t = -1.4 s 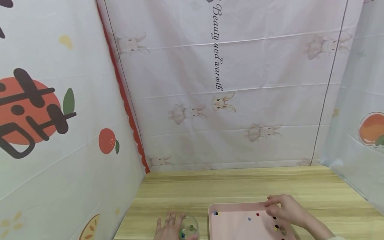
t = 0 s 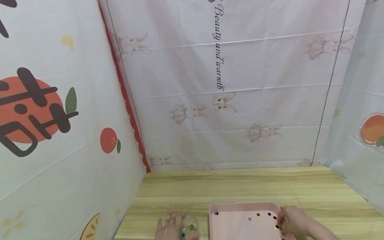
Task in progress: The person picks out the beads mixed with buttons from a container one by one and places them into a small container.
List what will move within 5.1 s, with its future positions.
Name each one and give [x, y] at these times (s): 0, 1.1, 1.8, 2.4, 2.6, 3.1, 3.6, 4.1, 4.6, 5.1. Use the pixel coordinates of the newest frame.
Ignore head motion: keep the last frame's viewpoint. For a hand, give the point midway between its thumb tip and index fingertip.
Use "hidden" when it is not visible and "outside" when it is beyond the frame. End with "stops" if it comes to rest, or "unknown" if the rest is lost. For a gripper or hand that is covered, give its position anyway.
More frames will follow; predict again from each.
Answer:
small greenish glass bead: hidden hidden [262, 205] [252, 199] [248, 198] [239, 196] [229, 196] [220, 197] [205, 202] [196, 209]
right hand: [277, 224] [270, 215] [258, 204] [250, 198] [247, 198] [237, 196] [228, 195] [218, 196] [204, 201] [194, 208]

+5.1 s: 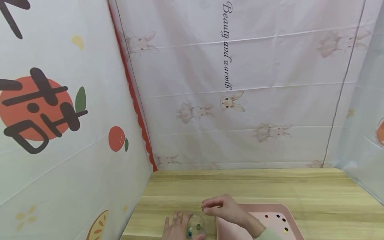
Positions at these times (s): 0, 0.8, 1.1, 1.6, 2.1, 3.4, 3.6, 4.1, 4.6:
small greenish glass bead: [203, 209] [196, 217] [196, 219] [197, 223] [198, 226] [198, 227] [198, 227] hidden hidden
right hand: [201, 207] [195, 215] [194, 218] [194, 221] [194, 223] [211, 218] [215, 223] outside [216, 239]

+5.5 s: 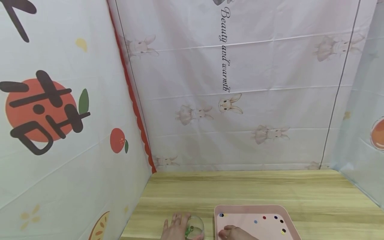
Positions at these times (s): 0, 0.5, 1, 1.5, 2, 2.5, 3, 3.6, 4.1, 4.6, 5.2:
small olive glass bead: hidden hidden hidden [212, 217] [204, 213] [197, 217] [195, 221] [196, 228] stops

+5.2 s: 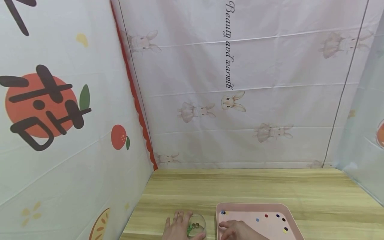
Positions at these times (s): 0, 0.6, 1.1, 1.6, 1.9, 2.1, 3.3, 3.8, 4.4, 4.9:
small amber glass bead: hidden hidden hidden hidden hidden hidden [208, 216] [201, 216] [197, 220] [199, 226]

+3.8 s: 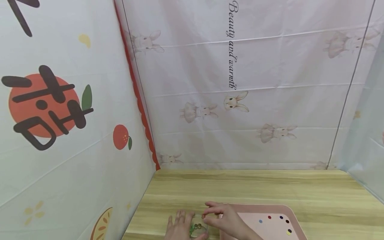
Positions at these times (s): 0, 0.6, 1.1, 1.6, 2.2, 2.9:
small amber glass bead: [203, 217] [200, 220] [202, 227] stops
right hand: [200, 215] [196, 221] [196, 223] [203, 222] [245, 219] [268, 230]

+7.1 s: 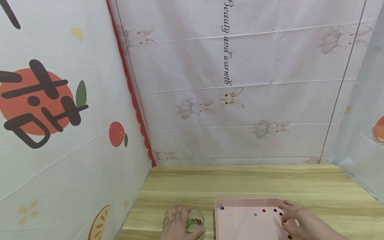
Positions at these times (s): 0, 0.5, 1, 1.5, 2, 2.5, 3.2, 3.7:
small pale glass bead: hidden [271, 215] [255, 209] [235, 204] [226, 203] [209, 204] [199, 210] [198, 214]

